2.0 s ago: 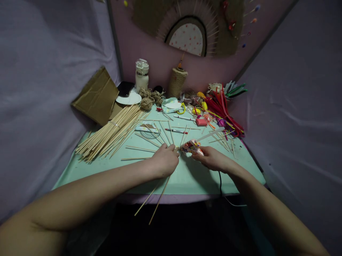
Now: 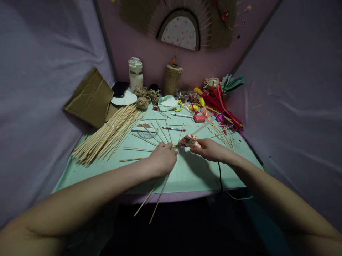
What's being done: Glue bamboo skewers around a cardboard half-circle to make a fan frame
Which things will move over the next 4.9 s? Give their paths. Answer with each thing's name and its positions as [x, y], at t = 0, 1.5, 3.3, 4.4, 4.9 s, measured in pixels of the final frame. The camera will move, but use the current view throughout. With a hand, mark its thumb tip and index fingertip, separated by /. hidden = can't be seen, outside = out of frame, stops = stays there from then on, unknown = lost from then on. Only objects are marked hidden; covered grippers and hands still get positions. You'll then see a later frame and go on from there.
thin bamboo skewer: [182, 132] [182, 132] [182, 129] [174, 136] [175, 135]
left hand: [173, 160]/[172, 163] [172, 160]/[171, 164] [182, 137]/[183, 137] [177, 135]/[176, 134] unknown

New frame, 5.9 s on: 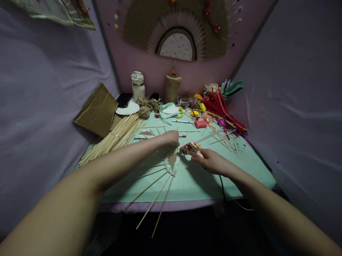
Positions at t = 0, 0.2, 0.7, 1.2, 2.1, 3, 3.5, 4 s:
colorful patterned hot glue gun: [192, 150] [191, 152] [191, 152] [190, 152] [191, 151] [219, 149] [221, 148] [220, 151]
right hand: [192, 158]/[195, 161] [191, 159]/[195, 162] [192, 159]/[195, 164] [192, 159]/[195, 163] [192, 159]/[193, 163] [215, 155]/[216, 151] [224, 152]/[227, 147] [179, 145]/[177, 145]

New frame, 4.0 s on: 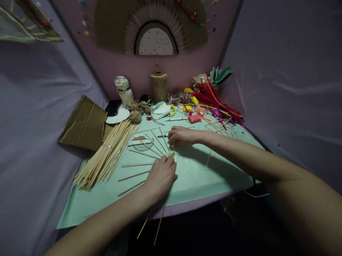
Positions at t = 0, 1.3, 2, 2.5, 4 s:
colorful patterned hot glue gun: [215, 144] [215, 144] [217, 141] [217, 144] [201, 148]
left hand: [175, 175]/[175, 167] [175, 175]/[175, 169] [178, 142]/[171, 141] [175, 142]/[173, 143] [177, 141]/[171, 146]
right hand: [174, 145]/[171, 146] [183, 138]/[176, 138] [219, 147]/[220, 142] [219, 145]/[216, 149] [200, 156]/[207, 160]

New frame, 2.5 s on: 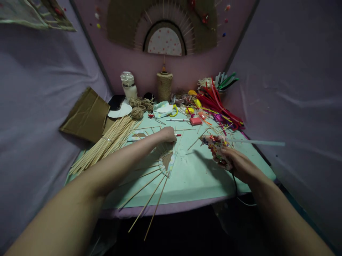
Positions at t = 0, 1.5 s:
colorful patterned hot glue gun: [216, 147] [200, 149]
right hand: [218, 148]/[214, 152] [198, 158]/[205, 162]

